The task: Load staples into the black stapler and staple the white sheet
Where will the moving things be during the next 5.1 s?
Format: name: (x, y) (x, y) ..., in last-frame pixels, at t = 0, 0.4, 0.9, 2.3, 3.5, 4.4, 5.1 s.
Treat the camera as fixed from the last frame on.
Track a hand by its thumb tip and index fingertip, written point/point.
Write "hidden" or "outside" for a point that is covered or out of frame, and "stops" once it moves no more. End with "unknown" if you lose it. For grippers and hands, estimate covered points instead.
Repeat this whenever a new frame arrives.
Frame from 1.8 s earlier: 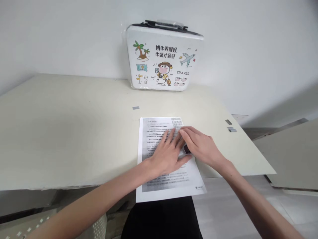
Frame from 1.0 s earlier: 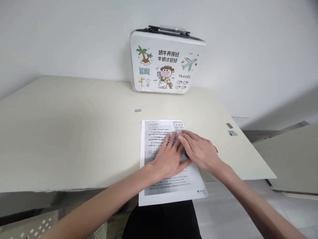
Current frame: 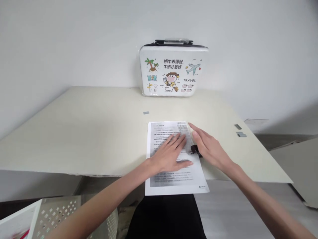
black stapler with orange button: (201, 150) (205, 151) (206, 152) (204, 149) (194, 149) (199, 153) (205, 149)
left hand: (194, 165)/(189, 139) (185, 164)/(182, 138) (178, 171)/(177, 147) (196, 159)/(189, 138) (190, 160)/(183, 138) (185, 160)/(181, 141) (182, 156)/(184, 143)
right hand: (195, 134)/(188, 125) (215, 141)/(204, 139) (219, 143)/(206, 142) (207, 134)/(196, 135) (184, 139)/(181, 132) (195, 148)/(190, 141) (223, 145)/(214, 145)

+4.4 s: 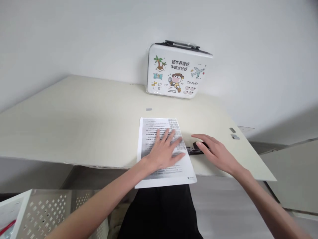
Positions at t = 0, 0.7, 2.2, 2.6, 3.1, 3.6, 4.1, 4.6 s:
black stapler with orange button: (201, 148) (206, 146) (207, 143) (206, 143) (219, 141) (227, 148) (235, 150) (238, 152)
long silver staple strip: hidden hidden hidden hidden hidden (180, 135) (191, 125) (212, 134)
left hand: (186, 155)/(182, 138) (185, 150)/(186, 139) (193, 146)/(190, 142) (183, 143)/(181, 136) (180, 125)/(194, 128) (184, 128)/(192, 131) (200, 121)/(202, 122) (247, 136)/(248, 134)
right hand: (198, 143)/(192, 137) (222, 143)/(212, 143) (220, 143)/(208, 142) (208, 148)/(208, 144) (224, 147)/(219, 145) (230, 156)/(221, 156) (236, 157)/(238, 151) (238, 157)/(234, 152)

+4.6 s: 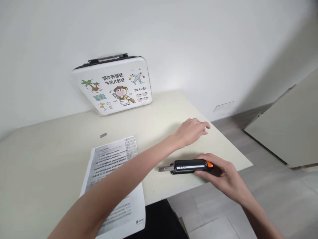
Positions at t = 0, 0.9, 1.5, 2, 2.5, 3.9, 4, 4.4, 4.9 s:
black stapler with orange button: (192, 166) (158, 163) (122, 153) (116, 135) (112, 134) (114, 131) stops
long silver staple strip: (169, 147) (213, 142) stops
left hand: (207, 132)/(209, 129) (129, 163)/(132, 169) (98, 151)/(100, 155) (80, 151)/(83, 158) (80, 151)/(83, 159) (89, 175)/(87, 164) (87, 174)/(87, 165) (83, 188)/(85, 174) (76, 185)/(82, 178)
right hand: (196, 170)/(194, 163) (170, 164)/(172, 152) (131, 155)/(135, 145) (120, 136)/(126, 129) (116, 136)/(122, 129) (153, 160)/(153, 147) (162, 168)/(159, 154) (169, 169)/(166, 159) (171, 168)/(167, 161)

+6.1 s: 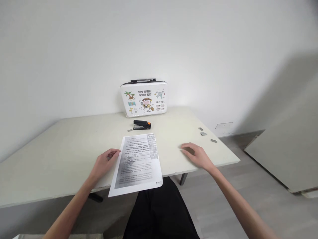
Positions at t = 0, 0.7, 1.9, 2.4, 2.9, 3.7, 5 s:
black stapler with orange button: (142, 125) (142, 125) (142, 125) (142, 125) (142, 125) (141, 128) (176, 148)
short silver staple strip: (130, 130) (130, 130) (131, 134) (135, 131) (133, 132) (141, 162) (160, 151)
left hand: (119, 153)/(120, 154) (131, 132)/(131, 129) (131, 134)/(131, 133) (135, 132)/(134, 131) (132, 133)/(132, 131) (140, 163)/(143, 162) (158, 152)/(158, 151)

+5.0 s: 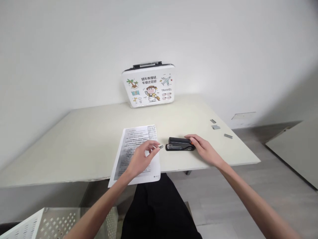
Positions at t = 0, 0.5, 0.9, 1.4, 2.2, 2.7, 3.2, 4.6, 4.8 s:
short silver staple strip: (160, 147) (163, 144) (158, 145) (162, 142) (160, 140) (160, 143) (152, 133) hidden hidden
left hand: (159, 148)/(160, 146) (161, 145)/(161, 143) (158, 146)/(158, 144) (161, 143)/(162, 143) (160, 142)/(162, 142) (159, 145)/(160, 144) (155, 131)/(156, 136) (173, 146)/(169, 146) (172, 146)/(169, 146)

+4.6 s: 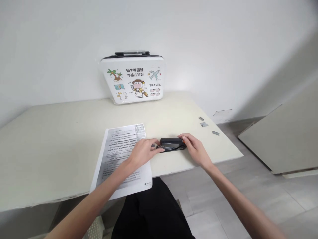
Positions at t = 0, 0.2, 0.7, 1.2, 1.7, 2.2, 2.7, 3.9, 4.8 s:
short silver staple strip: hidden hidden hidden hidden (134, 144) (144, 146) hidden hidden hidden
left hand: (164, 149)/(160, 148) (163, 149)/(160, 148) (163, 150)/(160, 148) (155, 150)/(153, 148) (143, 145)/(140, 146) (140, 143)/(145, 148) (142, 142)/(148, 146) (147, 151)/(149, 150) (147, 160)/(148, 152)
right hand: (183, 137)/(178, 139) (183, 137)/(178, 139) (183, 138)/(178, 140) (183, 137)/(178, 139) (183, 138)/(179, 141) (184, 137)/(179, 140) (183, 139)/(180, 141) (177, 145)/(176, 141) (175, 149)/(175, 145)

